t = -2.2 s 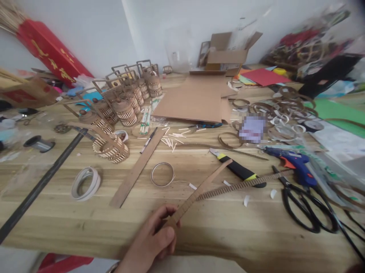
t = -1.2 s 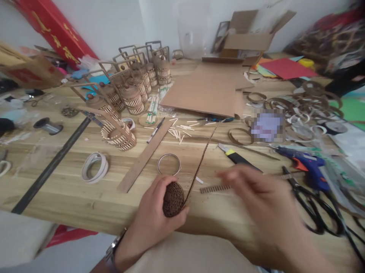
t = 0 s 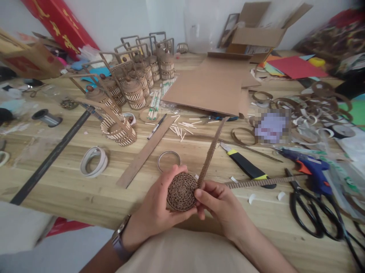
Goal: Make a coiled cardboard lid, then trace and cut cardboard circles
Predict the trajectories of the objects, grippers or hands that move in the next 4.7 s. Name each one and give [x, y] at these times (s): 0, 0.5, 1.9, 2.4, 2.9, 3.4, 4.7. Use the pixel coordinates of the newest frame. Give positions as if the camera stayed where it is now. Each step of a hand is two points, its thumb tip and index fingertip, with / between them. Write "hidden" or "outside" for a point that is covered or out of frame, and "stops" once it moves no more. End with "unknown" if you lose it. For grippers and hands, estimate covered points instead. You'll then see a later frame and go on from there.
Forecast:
coiled corrugated cardboard disc: [182, 192] [182, 208] [183, 188] [183, 199] [182, 181] [166, 176] [174, 199]
left hand: [194, 208]/[178, 165] [190, 227]/[194, 178] [186, 198]/[185, 166] [187, 208]/[192, 177] [188, 187]/[181, 160] [173, 182]/[168, 161] [175, 212]/[184, 182]
right hand: [193, 190]/[198, 205] [195, 199]/[202, 213] [193, 182]/[202, 201] [192, 190]/[208, 207] [189, 182]/[198, 196] [184, 183]/[182, 184] [201, 165]/[197, 160]

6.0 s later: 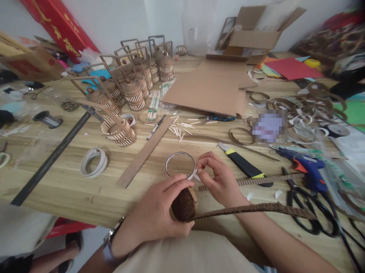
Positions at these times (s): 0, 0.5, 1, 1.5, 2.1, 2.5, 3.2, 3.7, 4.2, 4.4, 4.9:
coiled corrugated cardboard disc: [184, 204] [180, 193] [183, 193] [183, 192] [184, 192] [183, 193] [184, 196] [186, 202] [186, 196] [186, 194] [184, 194]
metal ring: [180, 166] [172, 159] [169, 161] stops
small white double-sided tape piece: [194, 174] [218, 147] [197, 182] [194, 185] [192, 183] [191, 183] [190, 187] [192, 190] [194, 193] [193, 190] [190, 185]
left hand: [186, 217]/[194, 185] [181, 206]/[187, 179] [186, 201]/[191, 181] [186, 202]/[193, 187] [185, 203]/[192, 187] [187, 205]/[186, 181] [187, 207]/[187, 190] [187, 206]/[193, 187] [184, 204]/[195, 185] [183, 202]/[192, 181] [179, 198]/[190, 178]
right hand: [200, 169]/[198, 173] [217, 148]/[218, 149] [200, 178]/[196, 181] [196, 185]/[194, 185] [192, 189]/[192, 184] [192, 190]/[194, 185] [189, 194]/[185, 169] [187, 185]/[184, 176] [198, 209]/[192, 177] [195, 203]/[201, 204] [198, 189]/[192, 195]

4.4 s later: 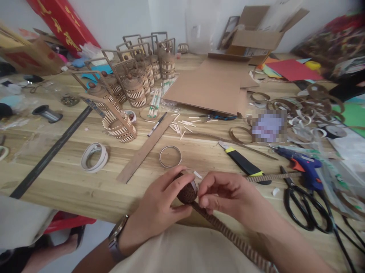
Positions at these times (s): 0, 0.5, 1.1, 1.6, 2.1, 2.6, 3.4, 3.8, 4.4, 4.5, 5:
small white double-sided tape piece: [194, 186] [191, 180] [191, 182] [191, 182] [192, 183] [193, 184] [194, 186] [194, 185] [216, 163] [219, 165] [217, 154]
left hand: [184, 197]/[193, 177] [179, 194]/[191, 174] [180, 196]/[193, 177] [181, 199]/[194, 178] [181, 201]/[193, 178] [181, 202]/[194, 180] [181, 205]/[194, 180] stops
right hand: [197, 197]/[202, 198] [200, 184]/[193, 190] [200, 184]/[195, 193] [201, 186]/[194, 191] [202, 187]/[194, 194] [201, 187]/[196, 195] [202, 191]/[195, 197] [204, 190]/[200, 199] [222, 169]/[221, 170] [226, 169]/[222, 165] [228, 160]/[221, 159]

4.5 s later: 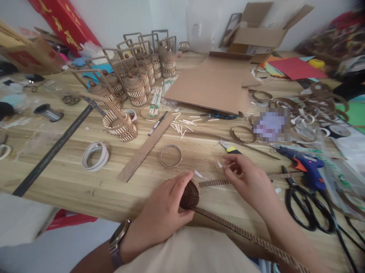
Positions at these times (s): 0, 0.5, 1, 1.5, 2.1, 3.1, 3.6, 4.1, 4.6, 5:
coiled corrugated cardboard disc: [189, 195] [189, 195] [184, 189] [189, 197] [196, 204] [186, 187] [195, 206] [188, 179] [188, 182] [188, 191]
small white double-sided tape piece: [220, 164] [217, 153] stops
left hand: [182, 205]/[193, 173] [182, 205]/[192, 174] [180, 199]/[187, 172] [186, 205]/[196, 180] [190, 210]/[206, 188] [187, 194]/[186, 164] [187, 209]/[207, 189] [186, 190]/[185, 157] [185, 187]/[192, 164] [188, 205]/[200, 180]
right hand: [227, 168]/[223, 164] [229, 159]/[222, 158] [218, 213]/[218, 206] [218, 195]/[218, 197] [206, 193]/[206, 192] [196, 187]/[199, 200] [200, 192]/[215, 206] [198, 179]/[205, 194] [191, 188]/[202, 204] [184, 211]/[199, 210]

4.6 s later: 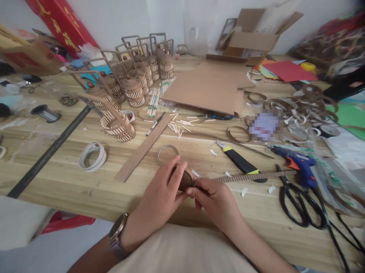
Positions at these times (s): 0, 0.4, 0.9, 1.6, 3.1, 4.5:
coiled corrugated cardboard disc: [185, 180] [185, 189] [164, 183] [167, 197] [170, 196] [177, 181]
metal ring: [168, 155] [168, 155] [168, 155] [169, 164] [170, 164] [166, 161]
small white double-sided tape piece: hidden hidden hidden hidden [188, 161] [192, 181]
left hand: [182, 185]/[188, 163] [185, 203]/[196, 178] [169, 192]/[173, 171] [165, 211]/[178, 182] [169, 211]/[179, 182] [185, 197]/[183, 165]
right hand: [188, 187]/[198, 202] [180, 209]/[196, 208] [184, 174]/[181, 175] [182, 167]/[179, 159] [190, 163]/[188, 166] [195, 179]/[194, 181]

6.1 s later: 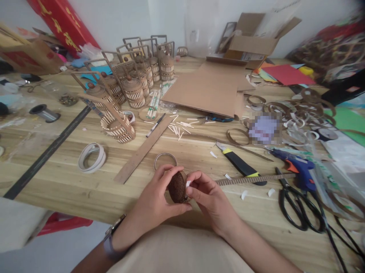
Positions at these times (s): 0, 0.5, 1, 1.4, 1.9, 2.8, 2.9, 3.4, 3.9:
coiled corrugated cardboard disc: [178, 187] [179, 188] [181, 191] [185, 194] [184, 191] [181, 182] [181, 182] [181, 184] [181, 186]
small white double-sided tape piece: [188, 184] [188, 184] [190, 188] [194, 193] [194, 190] [190, 179] stops
left hand: [187, 205]/[184, 170] [188, 206]/[185, 172] [188, 207]/[189, 174] [189, 205]/[190, 177] [193, 209]/[191, 171] [181, 189]/[182, 163] [180, 189]/[182, 163] [181, 191]/[183, 165] [181, 193]/[183, 168]
right hand: [186, 190]/[191, 185] [187, 190]/[186, 182] [190, 194]/[190, 189] [190, 204]/[189, 190] [191, 200]/[189, 184] [197, 187]/[192, 192] stops

